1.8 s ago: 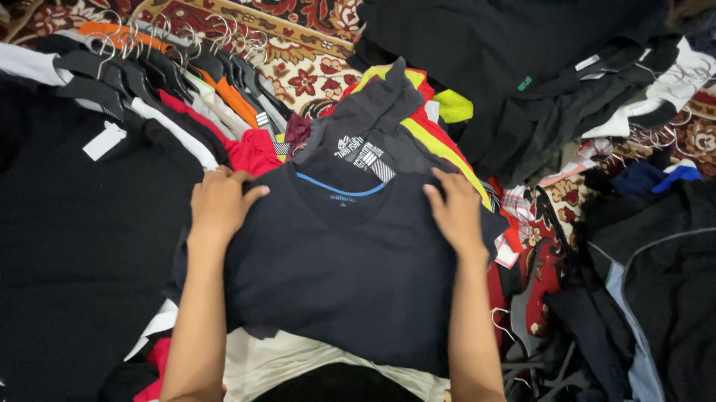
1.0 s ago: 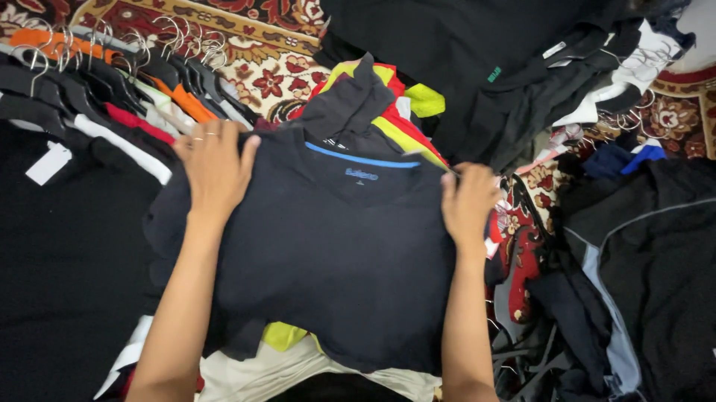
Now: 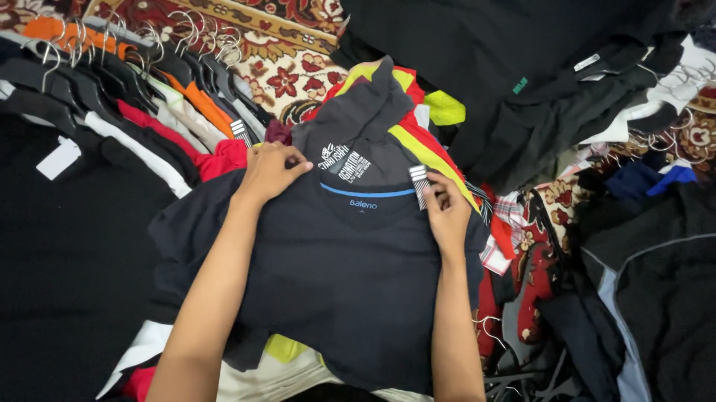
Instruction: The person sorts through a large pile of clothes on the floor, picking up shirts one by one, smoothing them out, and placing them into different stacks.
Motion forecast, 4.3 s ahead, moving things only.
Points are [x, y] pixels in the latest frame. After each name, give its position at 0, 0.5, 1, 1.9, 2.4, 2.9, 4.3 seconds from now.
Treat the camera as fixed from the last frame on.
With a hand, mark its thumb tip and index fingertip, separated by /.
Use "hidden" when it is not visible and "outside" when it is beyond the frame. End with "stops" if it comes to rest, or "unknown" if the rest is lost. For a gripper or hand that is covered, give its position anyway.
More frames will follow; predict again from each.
navy V-neck T-shirt with blue collar trim: [341, 279] [342, 281] [326, 273] [323, 268] stops
left hand: [309, 166]/[305, 165] [311, 178]/[309, 166] [314, 174]/[314, 162] [328, 181]/[316, 164] [311, 168]/[314, 169] [312, 164]/[314, 161] [314, 172]/[318, 140]
right hand: [426, 190]/[429, 176] [428, 194]/[423, 186] [330, 169]/[330, 165] [315, 175]/[323, 165] [315, 169]/[314, 158] [316, 173]/[318, 168] [323, 167]/[322, 169]

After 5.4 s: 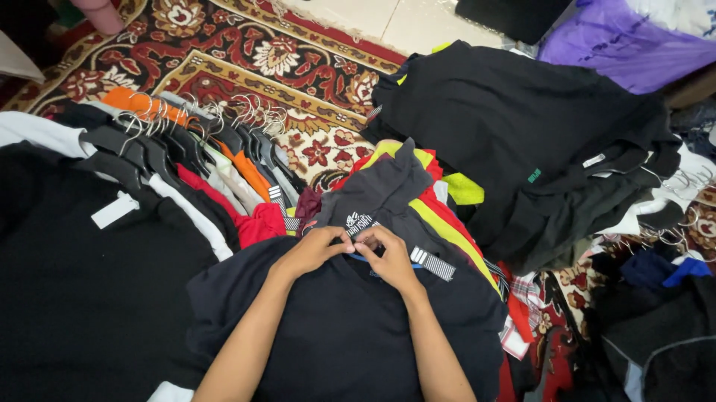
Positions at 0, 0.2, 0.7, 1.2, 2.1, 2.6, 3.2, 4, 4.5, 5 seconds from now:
navy V-neck T-shirt with blue collar trim: [347, 329] [346, 330] [346, 331] [343, 320] [346, 337] [346, 347] [347, 328] stops
left hand: [356, 251]/[355, 249] [357, 251]/[356, 251] [356, 251]/[355, 249] [345, 225]/[346, 224] [337, 227]/[347, 222] [342, 226]/[328, 231] [349, 233]/[345, 220] [354, 240]/[348, 224] [340, 222]/[347, 223] [349, 225]/[352, 225]
right hand: [354, 244]/[355, 239] [355, 246]/[352, 241] [356, 247]/[355, 245] [332, 296]/[335, 294] [377, 231]/[377, 230] [347, 235]/[349, 235] [349, 238]/[354, 231] [356, 238]/[360, 225] [354, 232]/[363, 211] [361, 230]/[373, 217]

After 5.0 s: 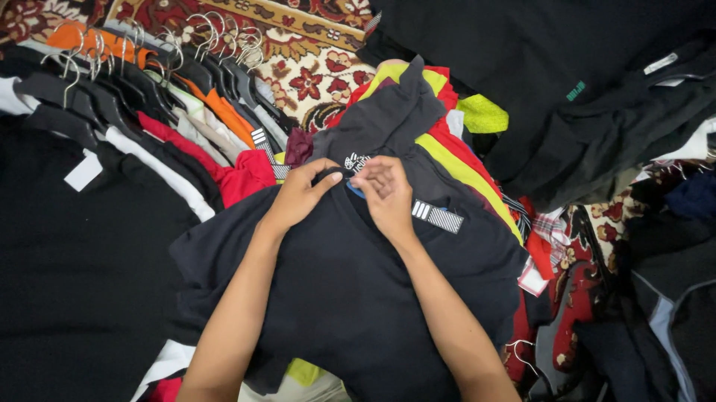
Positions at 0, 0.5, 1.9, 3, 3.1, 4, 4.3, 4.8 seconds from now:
navy V-neck T-shirt with blue collar trim: [341, 288] [343, 289] [339, 283] [345, 288] [345, 286] [361, 274] [362, 269] [349, 286]
left hand: [341, 174]/[345, 174] [341, 174]/[346, 176] [336, 167]/[333, 168] [350, 179]/[347, 176] [350, 181]/[347, 177] [330, 167]/[342, 173] [330, 166]/[341, 170] [316, 176]/[335, 163]
right hand: [357, 178]/[370, 161] [351, 179]/[350, 177] [369, 171]/[368, 172] [353, 179]/[351, 177] [353, 179]/[351, 178] [350, 152]/[332, 141] [439, 53]/[439, 35] [382, 195]/[382, 191]

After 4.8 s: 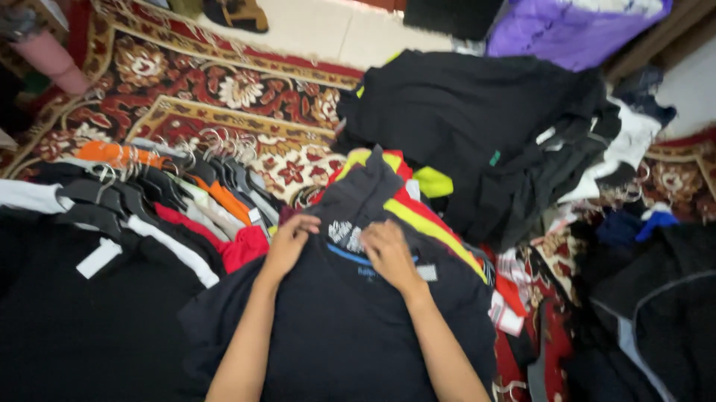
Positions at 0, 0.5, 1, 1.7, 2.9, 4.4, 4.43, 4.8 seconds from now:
navy V-neck T-shirt with blue collar trim: [341, 333] [355, 344] [365, 325] [355, 336] [371, 310] [361, 339] [361, 342] [361, 331]
dark gray plastic hanger with metal hook: [536, 377] [536, 377] [536, 377] [536, 377] [546, 366] [459, 264] [459, 265] [435, 238]
left hand: [304, 234]/[319, 222] [298, 230]/[295, 236] [291, 204]/[289, 202] [299, 232]/[297, 231] [517, 368]/[516, 347] [324, 220]/[321, 217] [324, 218]/[321, 215] [327, 213]/[323, 210]
right hand: [361, 243]/[361, 239] [466, 264]/[468, 263] [494, 247]/[502, 247] [451, 295]/[468, 269] [538, 396]/[556, 378] [478, 273]/[466, 275] [477, 271]/[465, 274] [460, 238]/[449, 241]

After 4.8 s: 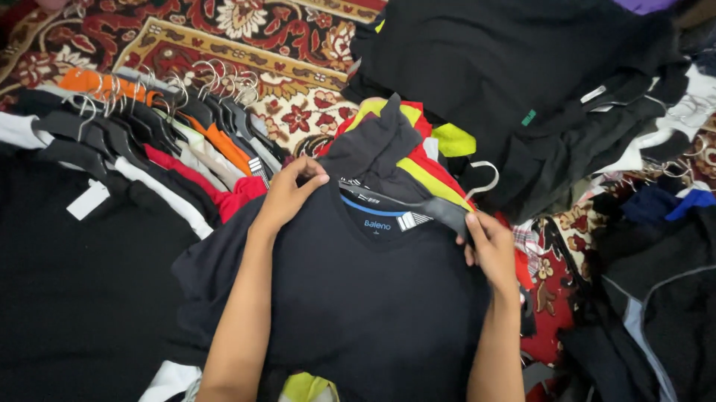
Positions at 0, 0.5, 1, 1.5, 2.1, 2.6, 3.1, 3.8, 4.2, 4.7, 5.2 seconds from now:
navy V-neck T-shirt with blue collar trim: [358, 301] [351, 298] [350, 297] [352, 293] [347, 290] [349, 290] [348, 292] [351, 295] [357, 297] [349, 292] [355, 289]
dark gray plastic hanger with metal hook: [445, 212] [370, 190] [335, 178] [330, 175] [335, 170] [336, 169] [337, 168] [336, 178] [352, 179] [337, 172] [386, 164]
left hand: [330, 178]/[326, 174] [340, 173]/[331, 173] [334, 174]/[322, 178] [319, 165]/[306, 172] [316, 160]/[306, 168] [317, 158]/[305, 164] [316, 159]/[306, 168] [330, 185]/[309, 179] [348, 183]/[329, 177] [340, 180]/[322, 169] [311, 171]/[297, 182]
right hand: [473, 216]/[460, 217] [390, 188]/[380, 192] [421, 171]/[415, 173] [419, 227]/[427, 216] [430, 218]/[437, 211] [434, 216]/[429, 219] [430, 218]/[422, 211] [461, 217]/[458, 206] [430, 216]/[433, 194] [363, 191]/[359, 169] [410, 183]/[414, 170]

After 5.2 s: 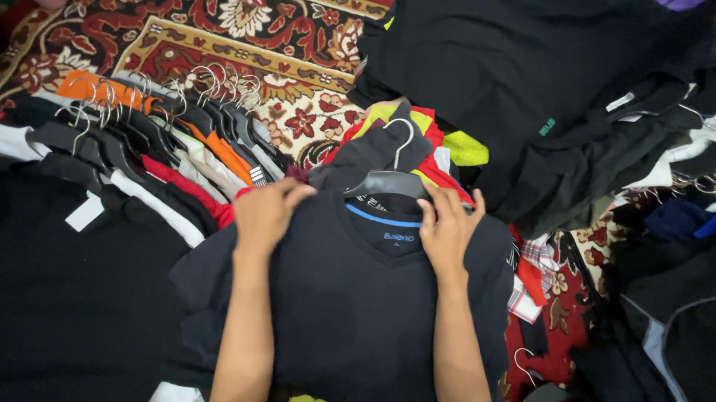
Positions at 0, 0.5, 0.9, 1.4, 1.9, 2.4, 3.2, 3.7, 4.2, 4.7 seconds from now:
navy V-neck T-shirt with blue collar trim: [358, 307] [348, 308] [355, 308] [367, 307] [367, 312] [368, 318] [373, 321] [375, 323] [354, 237] [365, 277]
dark gray plastic hanger with metal hook: [392, 184] [398, 186] [393, 182] [387, 181] [385, 187] [386, 189] [396, 185] [401, 175] [326, 57] [383, 126]
left hand: [313, 187]/[299, 197] [228, 208]/[220, 210] [315, 182]/[306, 172] [326, 195]/[319, 188] [327, 200]/[321, 194] [327, 199]/[320, 193] [335, 195]/[328, 189] [334, 188]/[322, 178] [264, 110]/[244, 103] [308, 146]/[295, 130]
right hand: [419, 199]/[423, 186] [425, 203]/[429, 188] [421, 200]/[425, 183] [490, 196]/[488, 186] [434, 199]/[438, 196] [487, 228]/[476, 218] [464, 215]/[461, 212] [482, 225]/[484, 201] [568, 256]/[569, 254] [492, 173]/[499, 138]

